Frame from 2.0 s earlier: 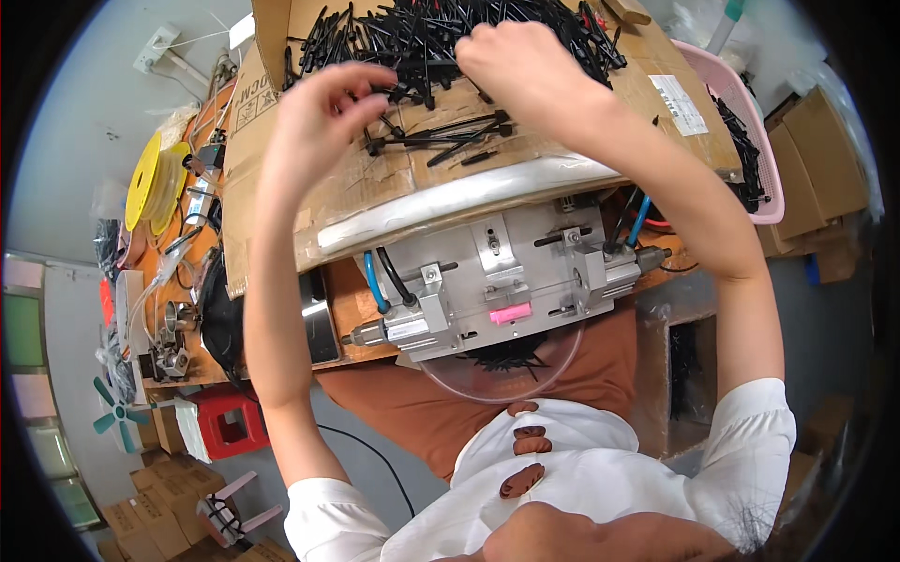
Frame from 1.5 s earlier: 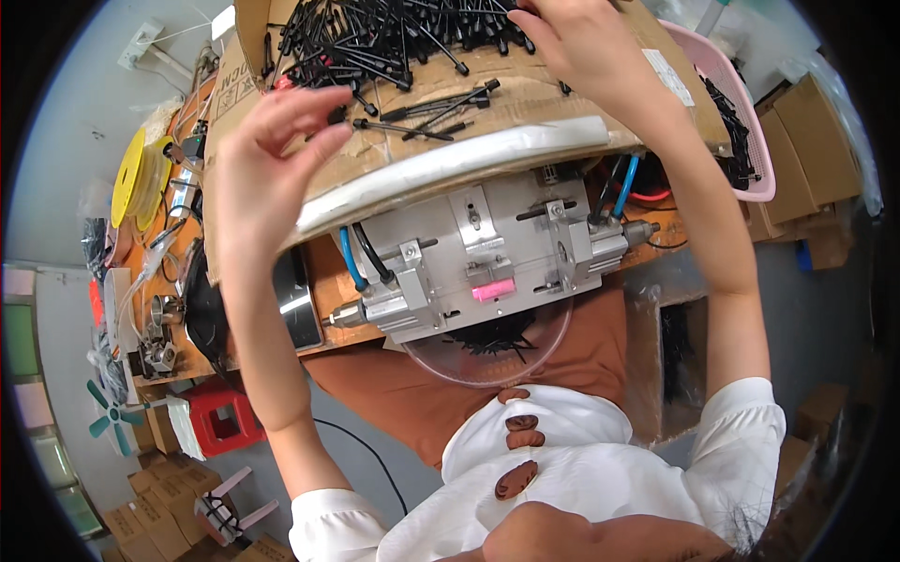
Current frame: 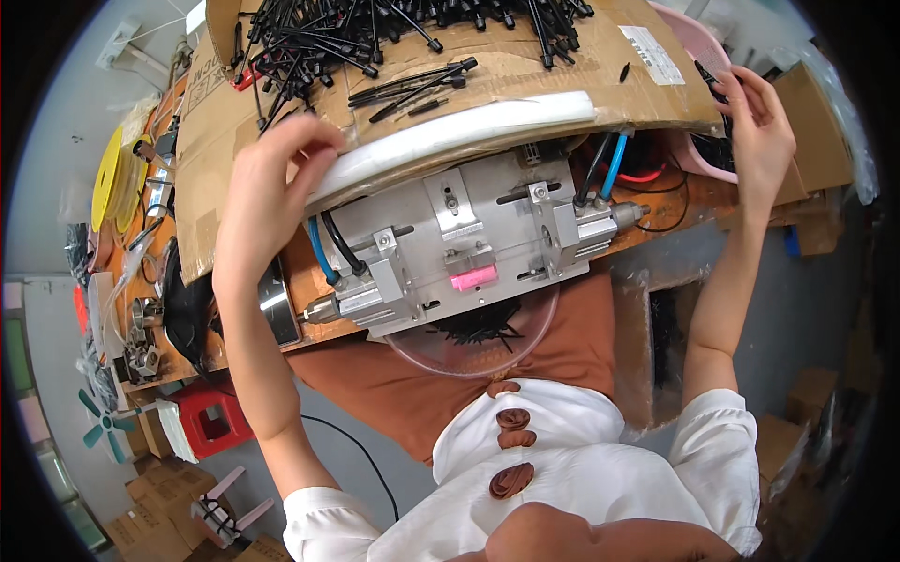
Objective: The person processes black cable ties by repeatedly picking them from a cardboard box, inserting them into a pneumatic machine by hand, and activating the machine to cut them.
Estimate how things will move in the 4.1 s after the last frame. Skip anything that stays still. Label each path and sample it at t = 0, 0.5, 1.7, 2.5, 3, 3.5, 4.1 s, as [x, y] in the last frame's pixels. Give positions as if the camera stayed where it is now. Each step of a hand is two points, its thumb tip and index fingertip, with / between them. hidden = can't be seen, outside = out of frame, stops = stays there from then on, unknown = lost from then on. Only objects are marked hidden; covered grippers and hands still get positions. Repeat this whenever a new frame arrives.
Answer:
black cable tie: hidden [636, 89] [475, 259] [488, 313] hidden hidden hidden
black cable tie: hidden hidden [284, 158] [397, 242] [475, 257] hidden hidden
black cable tie: hidden hidden hidden [554, 51] [630, 100] [470, 261] hidden
black cable tie: hidden [244, 118] [244, 118] [244, 118] [244, 118] [229, 113] [466, 260]
left hand: [325, 151]/[329, 132] [488, 327]/[478, 274] [264, 166]/[274, 146] [428, 309]/[411, 267] [488, 319]/[481, 266] [225, 140]/[225, 120] [489, 329]/[482, 278]
right hand: [734, 80]/[739, 69] [663, 126]/[649, 95] [496, 318]/[476, 268] [551, 37]/[537, 4] [597, 187]/[600, 148] [495, 326]/[477, 280] [413, 36]/[398, 27]

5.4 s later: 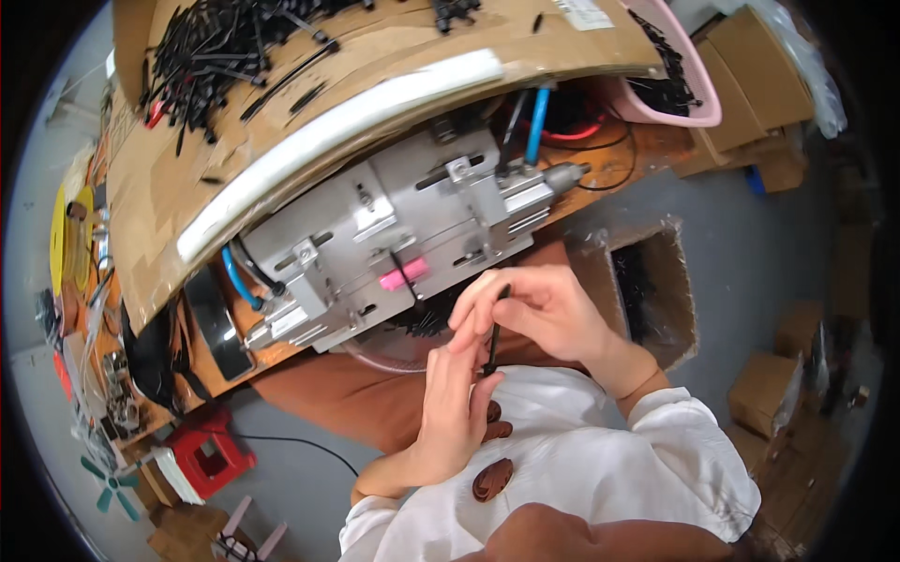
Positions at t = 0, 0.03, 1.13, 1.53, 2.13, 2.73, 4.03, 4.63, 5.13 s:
black cable tie: hidden hidden hidden hidden [239, 99] [150, 146] [206, 161] [320, 262] [407, 250]
left hand: [496, 378]/[482, 321] [502, 372]/[495, 318] [558, 318]/[555, 261] [393, 248]/[397, 202] [236, 135]/[241, 114] [141, 199]/[149, 179] [213, 213]/[208, 191] [350, 328]/[328, 271] [428, 323]/[417, 262]
right hand: [490, 303]/[468, 324] [502, 305]/[482, 325] [592, 90]/[592, 85] [598, 115]/[605, 110] [361, 39]/[360, 36] [241, 145]/[244, 142] [340, 41]/[345, 26] outside [543, 92]/[519, 51]

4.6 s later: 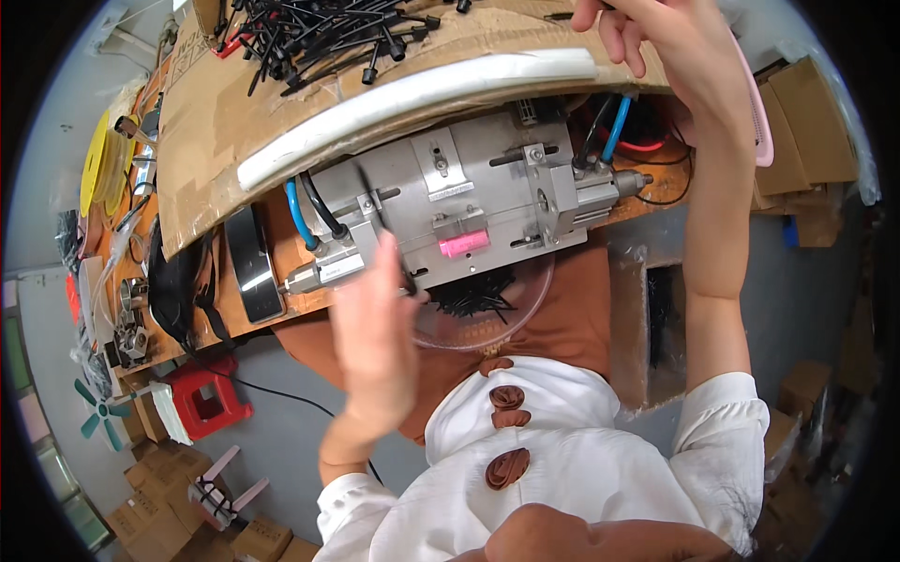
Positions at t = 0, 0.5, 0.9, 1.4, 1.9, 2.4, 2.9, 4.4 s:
black cable tie: [382, 222] [460, 229] [464, 250] hidden hidden hidden hidden hidden
black cable tie: hidden [623, 46] [474, 241] [459, 233] [462, 247] [462, 247] hidden hidden
black cable tie: hidden hidden hidden hidden hidden hidden [635, 32] [464, 237]
left hand: [394, 295]/[391, 232] [466, 304]/[468, 242] [450, 331]/[441, 268] [429, 302]/[412, 234] [343, 26]/[327, 22] outside [476, 301]/[471, 245] [355, 108]/[356, 86]
right hand: outside [621, 102]/[605, 61] [489, 305]/[477, 252] [482, 298]/[462, 240] [410, 1]/outside outside [643, 49]/[625, 26] [521, 95]/[494, 67]

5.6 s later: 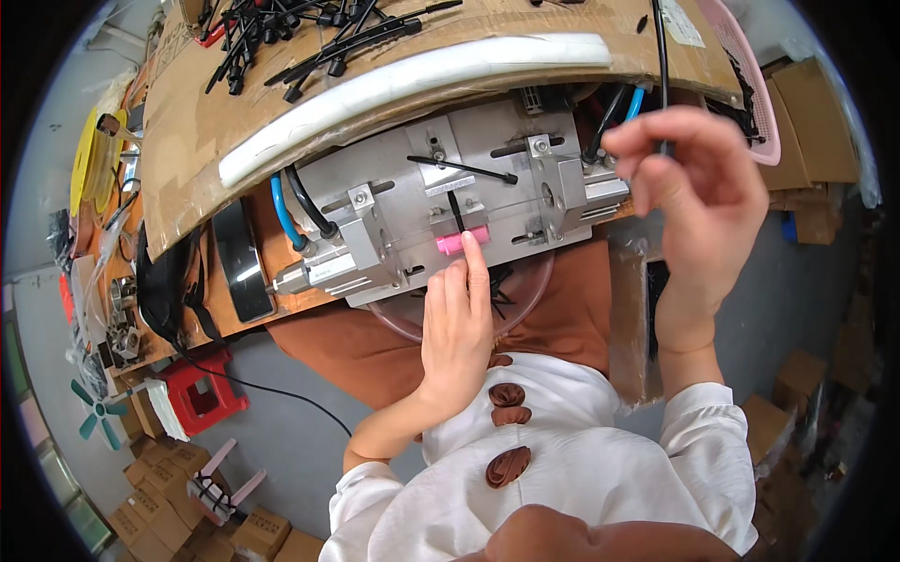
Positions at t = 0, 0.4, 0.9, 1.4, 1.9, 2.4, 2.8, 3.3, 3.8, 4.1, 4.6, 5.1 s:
black cable tie: [461, 167] [461, 167] [461, 167] [475, 131] [635, 97] [617, 146] [458, 223] [475, 257] hidden hidden hidden hidden
black cable tie: [458, 221] [470, 246] hidden hidden hidden hidden hidden hidden hidden hidden hidden hidden
black cable tie: [664, 70] [471, 229] [467, 256] hidden hidden hidden hidden hidden hidden hidden hidden hidden
black cable tie: hidden hidden [391, 18] [399, 12] [437, 239] [457, 219] hidden hidden hidden hidden hidden hidden
black cable tie: hidden hidden hidden hidden [367, 35] [367, 35] [391, 122] [419, 219] [464, 217] [474, 251] hidden hidden
black cable tie: hidden hidden hidden hidden hidden hidden hidden hidden [671, 25] [488, 230] [469, 241] hidden
black cable tie: hidden hidden hidden hidden hidden hidden hidden hidden hidden hidden [405, 157] [461, 220]
black cable tie: hidden hidden hidden hidden hidden hidden hidden hidden hidden hidden [388, 93] [472, 172]
left hand: [467, 299]/[468, 234] [425, 318]/[427, 250] [313, 70]/[332, 26] [324, 38]/[344, 13] [457, 307]/[445, 258] [472, 291]/[472, 227] [436, 22]/[409, 5] [442, 290]/[440, 241] [472, 289]/[474, 229] [376, 76]/[373, 40] [431, 258]/[423, 177] [476, 293]/[473, 232]
right hand: [637, 155]/[635, 104] [493, 298]/[482, 245] [514, 226]/[506, 198] [543, 147]/[535, 129] [641, 167]/[635, 126] [582, 242]/[600, 205] [476, 296]/[468, 246] [540, 15]/outside [653, 48]/[652, 22] [514, 296]/[498, 249] [508, 290]/[495, 235] [564, 246]/[566, 198]

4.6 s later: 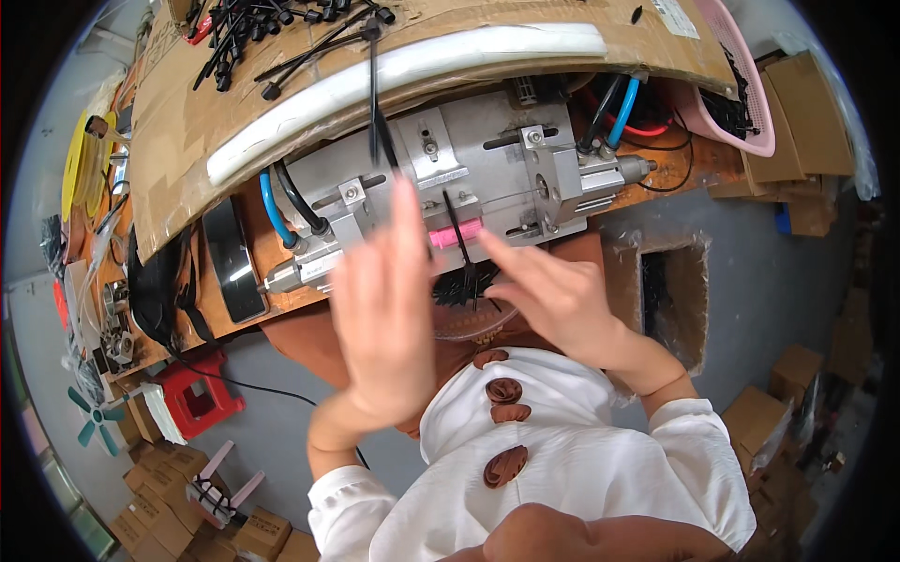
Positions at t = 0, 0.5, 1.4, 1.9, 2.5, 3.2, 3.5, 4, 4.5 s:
black cable tie: [391, 155] [450, 217] [454, 232] [454, 232] [454, 232] hidden hidden hidden hidden
black cable tie: [373, 91] [459, 168] [486, 152] [496, 150] [519, 241] [630, 186] [641, 163] [469, 227] [455, 218]
black cable tie: hidden hidden hidden [292, 89] [262, 120] [433, 236] [450, 213] [457, 241] hidden
left hand: [420, 256]/[409, 175] [467, 290]/[462, 228] [308, 58]/[319, 29] [264, 109]/[258, 94] [207, 185]/[228, 129] [448, 306]/[437, 249] [468, 282]/[462, 227] [444, 317]/[427, 258] [401, 301]/[378, 233]
right hand: [499, 286]/[484, 231] [554, 240]/[555, 192] [497, 234]/[489, 213] [508, 235]/[490, 200] [538, 296]/[531, 279] [656, 275]/[642, 229] [653, 263]/[658, 226] [493, 293]/[481, 240] [480, 294]/[457, 237]

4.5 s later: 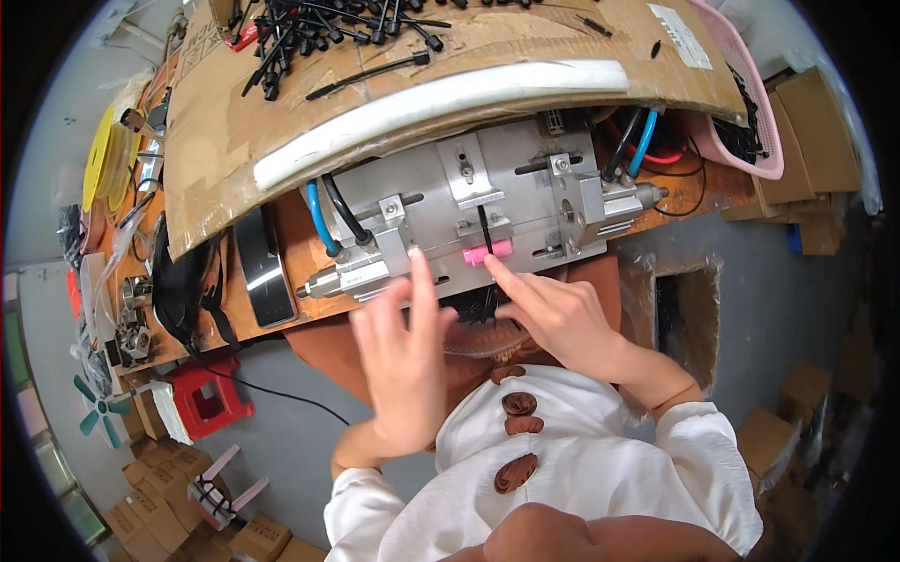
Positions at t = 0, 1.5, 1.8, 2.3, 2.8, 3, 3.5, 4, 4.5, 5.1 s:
black cable tie: hidden [681, 42] [673, 98] [479, 238] [498, 289] hidden hidden hidden hidden hidden
black cable tie: hidden hidden hidden hidden [449, 249] [483, 235] [498, 265] hidden hidden hidden
black cable tie: hidden hidden hidden hidden hidden hidden [520, 242] [474, 243] hidden hidden
black cable tie: hidden hidden hidden hidden hidden hidden hidden hidden [471, 245] [500, 258]
left hand: [431, 312]/[418, 246] [495, 301]/[486, 244] [495, 299]/[488, 241] [418, 75]/[393, 60] [464, 330]/[474, 274] [488, 314]/[493, 255] [411, 135]/[406, 80] [377, 47]/[368, 37] [473, 327]/[478, 267] [379, 194]/[411, 121]
right hand: [506, 309]/[488, 254] [722, 43]/[653, 5] [662, 194]/[664, 144] [497, 306]/[486, 257] [468, 76]/[437, 50] outside [540, 304]/[531, 256] [504, 302]/[490, 250] outside [543, 295]/[546, 248]

